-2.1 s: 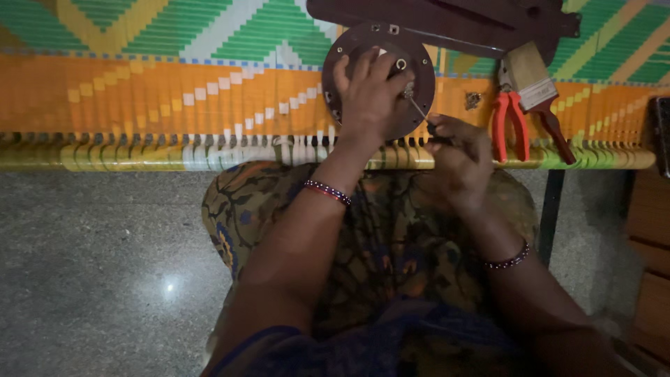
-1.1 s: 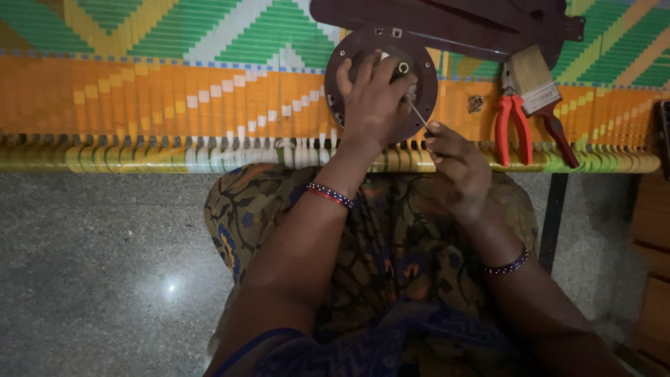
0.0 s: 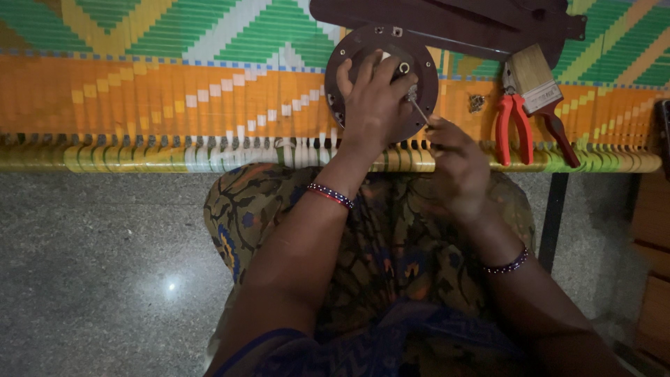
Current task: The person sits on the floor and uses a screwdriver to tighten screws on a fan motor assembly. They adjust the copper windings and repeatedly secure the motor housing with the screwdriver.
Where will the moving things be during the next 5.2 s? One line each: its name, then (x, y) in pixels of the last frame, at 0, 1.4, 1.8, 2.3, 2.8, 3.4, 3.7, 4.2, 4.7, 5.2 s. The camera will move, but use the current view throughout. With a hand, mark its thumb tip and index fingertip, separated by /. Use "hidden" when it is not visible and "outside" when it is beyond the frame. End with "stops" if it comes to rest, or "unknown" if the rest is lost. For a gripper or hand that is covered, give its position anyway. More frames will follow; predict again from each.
black-handled screwdriver: (431, 126) (432, 128) (454, 128) (529, 176) (522, 162) (517, 143) (512, 142) (506, 145) (506, 142) (487, 136)
silver cylindrical capacitor with wires: (384, 55) (386, 56) (390, 55) (412, 81) (394, 78) stops
small grey wire terminal block: (411, 94) (411, 95) (414, 91) (427, 93) (405, 77) stops
left hand: (405, 107)/(413, 81) (405, 107)/(414, 85) (409, 101)/(418, 80) (429, 111)/(437, 91) (426, 208)/(425, 200) (443, 228)/(430, 219) (411, 224)/(407, 218) (406, 214)/(396, 207) (400, 215)/(387, 210) (413, 201)/(403, 197)
right hand: (433, 157)/(435, 158) (430, 138)/(444, 150) (455, 140)/(476, 138) (540, 182)/(574, 177) (540, 165)/(563, 165) (535, 146)/(552, 146) (533, 144)/(550, 142) (527, 147)/(545, 144) (527, 145)/(545, 142) (510, 137)/(525, 134)

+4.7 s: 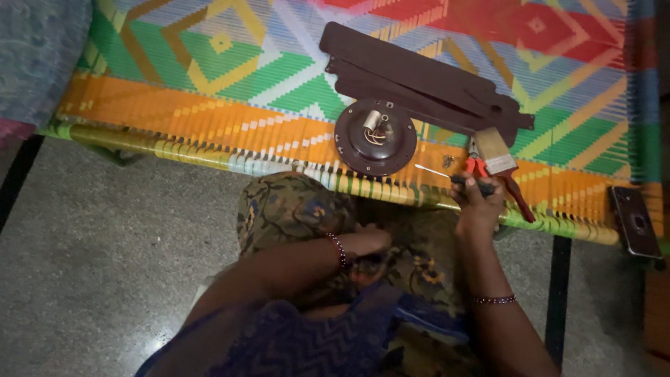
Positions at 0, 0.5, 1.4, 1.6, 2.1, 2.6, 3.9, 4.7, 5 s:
black-handled screwdriver: (457, 179) (448, 178) (449, 180) (448, 180) (452, 180) (461, 181) (409, 183) (393, 162) (392, 160)
left hand: (390, 253)/(381, 250) (401, 240)/(395, 238) (401, 241)/(399, 241) (408, 242)/(409, 242) (396, 231)/(396, 230) (396, 262)/(395, 264) (368, 150)/(373, 152) (373, 148)/(376, 153) (374, 146)/(377, 152)
right hand: (471, 180)/(485, 181) (463, 179)/(475, 179) (463, 178)/(475, 178) (461, 178)/(473, 179) (464, 179)/(477, 181) (476, 182)/(489, 183) (409, 150)/(411, 148) (385, 147)/(390, 136) (384, 148)/(389, 129)

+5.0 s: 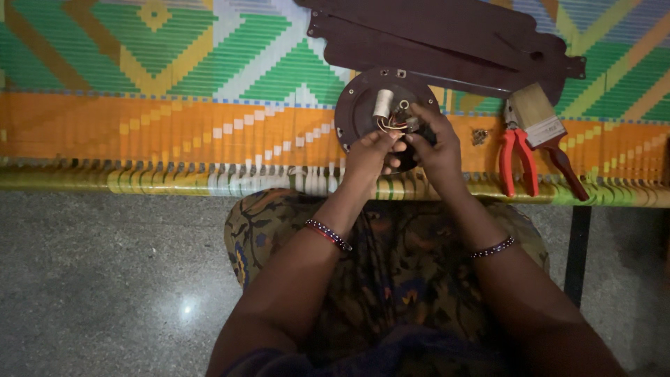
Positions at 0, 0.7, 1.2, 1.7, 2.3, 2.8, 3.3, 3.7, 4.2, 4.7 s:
black-handled screwdriver: (424, 155) (429, 163) (430, 166) (426, 162) (424, 166) (425, 167) (428, 167) (427, 167) stops
right hand: (411, 138)/(417, 111) (416, 131)/(415, 120) (416, 128)/(413, 120) (416, 128)/(411, 121) (414, 133)/(412, 123) (416, 135)/(417, 125) (418, 132)/(417, 120) (418, 132)/(420, 124) (412, 138)/(413, 116) (413, 135)/(410, 118)

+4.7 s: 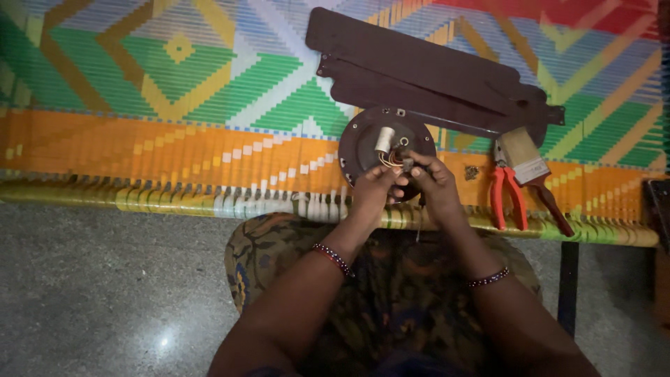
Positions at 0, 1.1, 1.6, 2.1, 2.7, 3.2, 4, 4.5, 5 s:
left hand: (396, 170)/(400, 172) (387, 167)/(381, 158) (389, 164)/(380, 157) (391, 165)/(388, 156) (391, 165)/(383, 147) (394, 165)/(394, 153) (393, 166)/(390, 156) (397, 164)/(394, 157) (397, 160)/(388, 153)

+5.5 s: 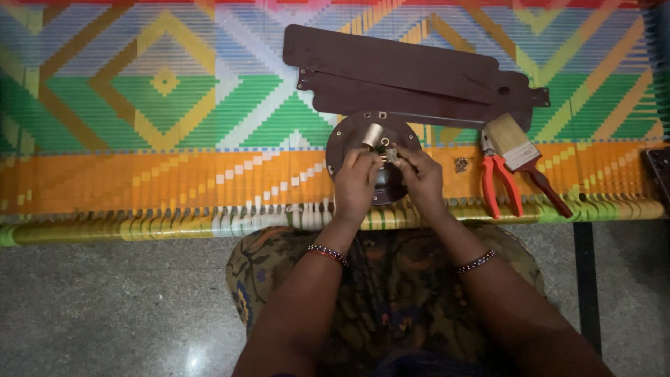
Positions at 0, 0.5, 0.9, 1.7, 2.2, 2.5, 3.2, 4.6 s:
left hand: (379, 161)/(377, 157) (380, 164)/(377, 159) (382, 165)/(380, 159) (386, 165)/(382, 163) (388, 164)/(383, 162) (391, 165)/(383, 161) (392, 167)/(388, 150) (391, 167)/(388, 150)
right hand: (396, 161)/(394, 147) (394, 161)/(393, 145) (395, 161)/(395, 149) (401, 163)/(399, 148) (402, 161)/(397, 147) (397, 162)/(396, 150) (396, 163)/(395, 156) (392, 234)/(393, 222)

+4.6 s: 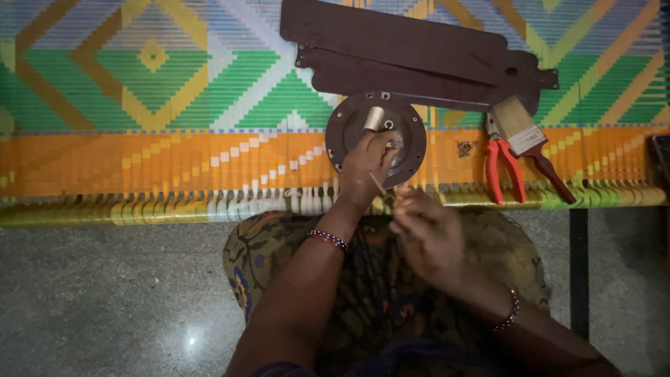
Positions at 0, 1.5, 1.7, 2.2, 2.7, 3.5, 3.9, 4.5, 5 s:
black-handled screwdriver: (389, 202) (413, 156) (412, 155) (412, 155) (419, 149) (432, 157) (433, 167) (429, 177) (428, 173)
right hand: (398, 221)/(400, 209) (399, 152)/(401, 129) (400, 153)/(401, 131) (400, 155)/(404, 126) (416, 158)/(423, 122) (452, 166)/(450, 151) (448, 181)/(450, 177) (440, 189)/(448, 184) (437, 184)/(449, 180)

